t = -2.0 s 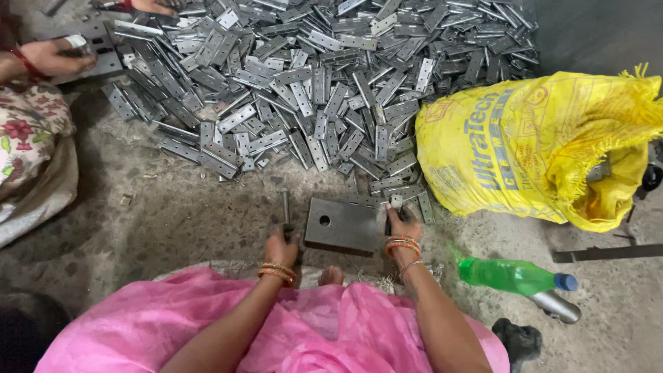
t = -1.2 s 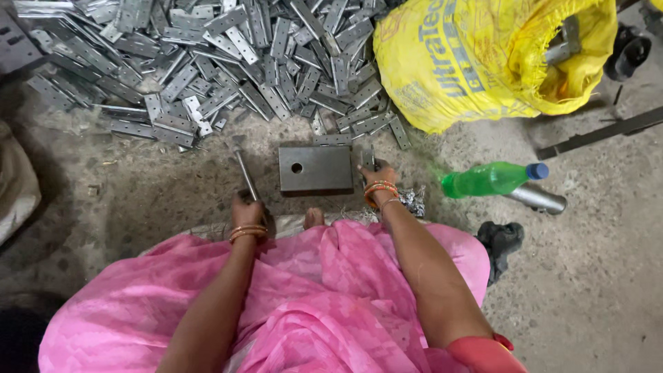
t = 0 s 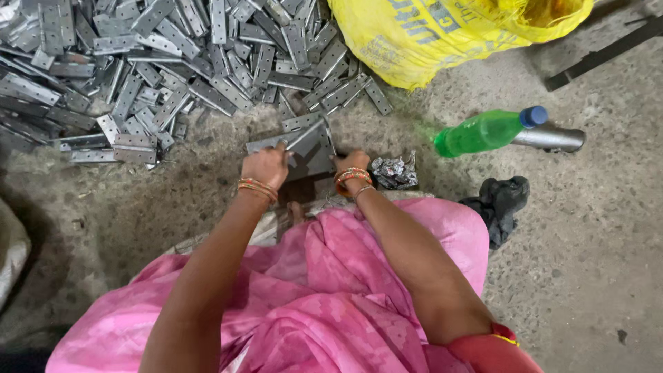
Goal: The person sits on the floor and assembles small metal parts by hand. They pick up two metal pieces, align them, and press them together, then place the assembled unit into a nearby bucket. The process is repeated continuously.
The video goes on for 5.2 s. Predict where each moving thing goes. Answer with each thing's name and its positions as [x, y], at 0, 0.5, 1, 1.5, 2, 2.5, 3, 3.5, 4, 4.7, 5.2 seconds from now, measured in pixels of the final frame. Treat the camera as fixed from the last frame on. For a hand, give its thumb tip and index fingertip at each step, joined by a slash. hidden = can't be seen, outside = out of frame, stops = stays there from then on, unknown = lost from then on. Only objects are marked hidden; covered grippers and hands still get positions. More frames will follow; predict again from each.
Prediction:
long steel bolt: [301, 137] [408, 49] [285, 144] [120, 108] [278, 163] [217, 188] [255, 113] [290, 174] [280, 178] [275, 184] [277, 185]
steel hinge: [329, 139] [326, 145] [323, 151] [292, 161] [300, 157] [293, 159] [296, 159] [300, 160] [308, 167] stops
left hand: [286, 156]/[280, 150] [360, 110]/[354, 86] [275, 166]/[271, 162] [175, 166]/[168, 146] [270, 181]/[260, 186] [250, 175]/[248, 168] [254, 165]/[249, 176] [279, 202]/[273, 205] [278, 200]/[270, 198] [266, 211]/[258, 212] [261, 213]/[256, 212]
right hand: [326, 153]/[347, 158] [321, 155]/[337, 154] [320, 152]/[332, 150] [301, 163]/[302, 153] [301, 158]/[303, 150] [303, 161]/[306, 155] [305, 161]/[307, 155] [309, 165]/[312, 157] [307, 170]/[311, 151] [309, 169]/[324, 152] [311, 169]/[324, 151]

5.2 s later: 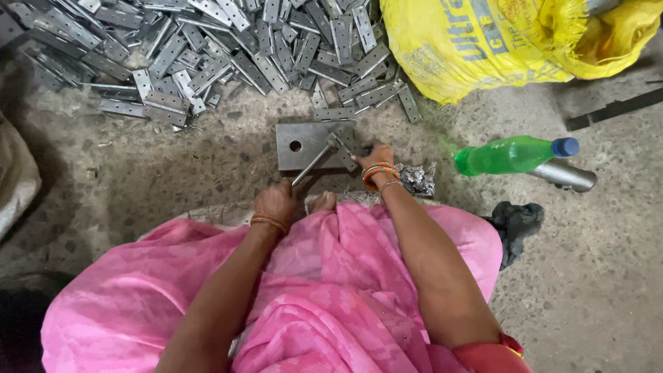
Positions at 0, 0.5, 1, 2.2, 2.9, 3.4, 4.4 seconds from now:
long steel bolt: [312, 164] [319, 153] [316, 146] [323, 156] [299, 172] [320, 124] [336, 146]
steel hinge: [346, 152] [345, 147] [349, 147] [346, 144] [346, 146] [354, 141] [357, 148]
left hand: [292, 187]/[286, 186] [298, 179]/[290, 176] [309, 165]/[298, 155] [306, 180]/[297, 175] [294, 198]/[280, 198] [307, 167]/[301, 164] [326, 167]/[317, 163]
right hand: [346, 154]/[362, 141] [347, 152]/[359, 138] [348, 150]/[362, 137] [349, 149]/[365, 136] [347, 137]/[350, 125] [341, 133]/[345, 121] [343, 143]/[345, 131]

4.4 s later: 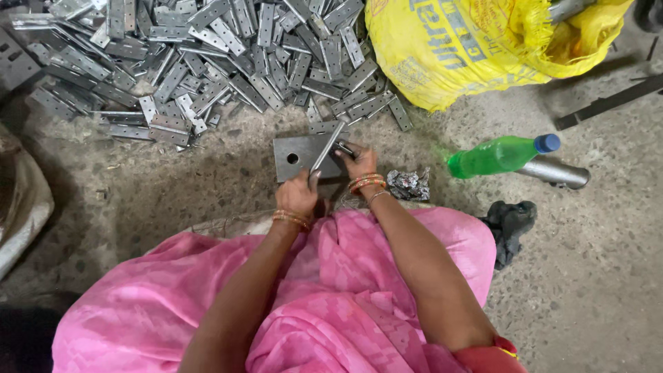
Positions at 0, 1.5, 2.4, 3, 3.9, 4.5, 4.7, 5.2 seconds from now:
long steel bolt: [326, 149] [253, 169] [240, 167] stops
steel hinge: [345, 149] [382, 154] hidden hidden [359, 150] stops
steel hinge leaf: hidden hidden [335, 90] [315, 106] [281, 143] [288, 165] [293, 161] [287, 165]
steel hinge leaf: hidden hidden hidden hidden [295, 153] [354, 152] [352, 154] [350, 159]
left hand: [317, 170]/[309, 167] [248, 191]/[242, 189] [296, 178]/[291, 174] [291, 182]/[297, 172] [293, 166]/[278, 154] [299, 180]/[292, 174] [301, 177]/[293, 166] [300, 178]/[293, 177]
right hand: [334, 147]/[335, 136] [380, 135]/[394, 134] [331, 112]/[326, 96] [323, 117]/[316, 99] [280, 150]/[289, 144] [344, 145]/[349, 139] [339, 145]/[344, 138] [338, 149]/[340, 141]

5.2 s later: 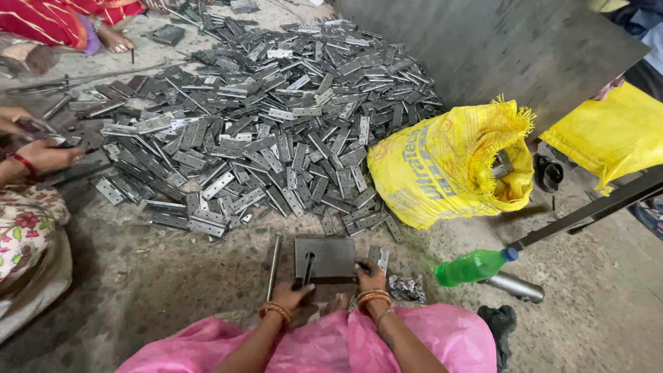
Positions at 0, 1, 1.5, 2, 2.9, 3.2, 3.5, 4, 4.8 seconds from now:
long steel bolt: [273, 267] [273, 267] [273, 267] [273, 267] [273, 267] [278, 232] [279, 241] [277, 253] [334, 236]
steel hinge leaf: [308, 269] [315, 257] [330, 270] [331, 266] [345, 239] [349, 231] [346, 239] [344, 248] [344, 255]
steel hinge leaf: [364, 267] [344, 265] [342, 269] [341, 274] hidden hidden hidden hidden hidden
left hand: [320, 282]/[309, 281] [320, 267]/[313, 271] [323, 288]/[317, 287] [324, 271]/[327, 277] [322, 237]/[317, 228] [299, 238]/[292, 234] [282, 256]/[282, 256] [278, 270]/[271, 267] [321, 260]/[316, 253]
right hand: [354, 258]/[355, 252] [336, 264]/[334, 257] [332, 272]/[324, 268] [343, 274]/[337, 271] [329, 219]/[330, 221] [334, 220]/[339, 223] [338, 223]/[346, 226] [338, 241]/[352, 252] [340, 252]/[341, 242]

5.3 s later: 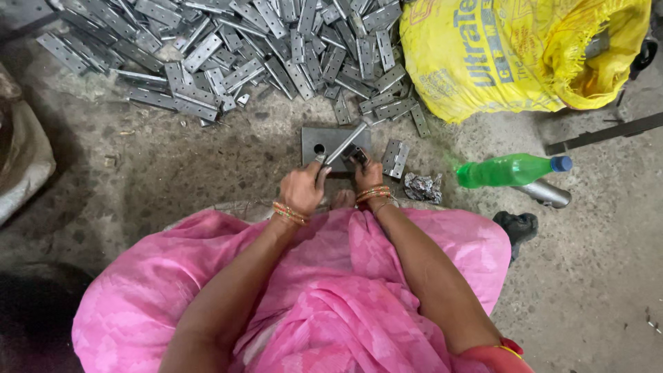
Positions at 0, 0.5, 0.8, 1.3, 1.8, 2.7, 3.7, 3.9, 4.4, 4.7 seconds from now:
long steel bolt: [343, 145] [336, 150] [338, 119] [336, 131] [333, 141] [363, 146] [284, 143] [268, 147] [277, 140] [282, 134]
steel hinge leaf: [357, 155] [354, 154] [354, 153] [352, 152] [353, 151] [356, 153] [362, 152] [386, 160] [396, 153] [396, 153]
left hand: [328, 169]/[320, 166] [323, 169]/[318, 164] [318, 161]/[319, 157] [322, 160]/[318, 154] [321, 160]/[318, 158] [339, 177]/[337, 169] [282, 156]/[277, 150] [271, 171]/[266, 165] [284, 165]/[280, 150] [294, 159]/[290, 148]
right hand: [350, 150]/[350, 137] [348, 148]/[349, 140] [349, 149]/[350, 141] [349, 147]/[350, 144] [345, 147]/[352, 147] [352, 151]/[358, 154] [353, 145]/[369, 144] [383, 156]/[395, 155] [404, 145]/[407, 140] [427, 118]/[436, 116]

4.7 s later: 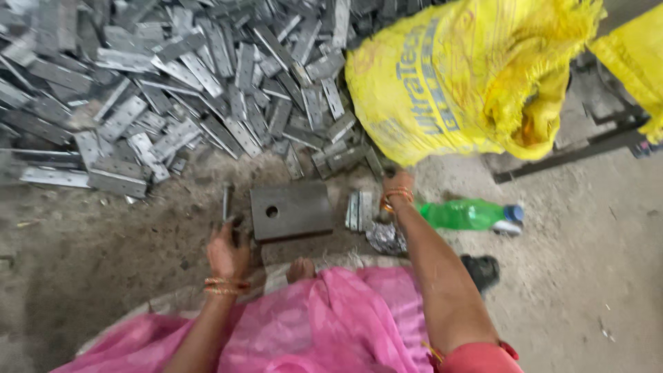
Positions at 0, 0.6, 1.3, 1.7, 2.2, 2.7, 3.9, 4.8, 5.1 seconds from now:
long steel bolt: [226, 207] [229, 204] [230, 205] [229, 232] stops
steel hinge leaf: hidden hidden [364, 175] [326, 228] [324, 227] [280, 183] [319, 192] [352, 224] [362, 230]
steel hinge leaf: hidden hidden hidden hidden hidden [340, 184] [336, 191] [378, 221] [374, 221]
left hand: [243, 231]/[237, 218] [250, 223]/[246, 212] [253, 219]/[251, 207] [307, 249]/[305, 222] [306, 238]/[314, 221] [283, 200]/[276, 198] [315, 211]/[306, 202] [346, 231]/[341, 226] [351, 239]/[346, 235]
right hand: [382, 168]/[390, 165] [365, 159]/[384, 137] [377, 186]/[375, 168] [332, 227]/[328, 213] [329, 194]/[327, 201] [338, 176]/[332, 174] [323, 192]/[329, 178] [370, 228]/[371, 199] [365, 223]/[362, 204]

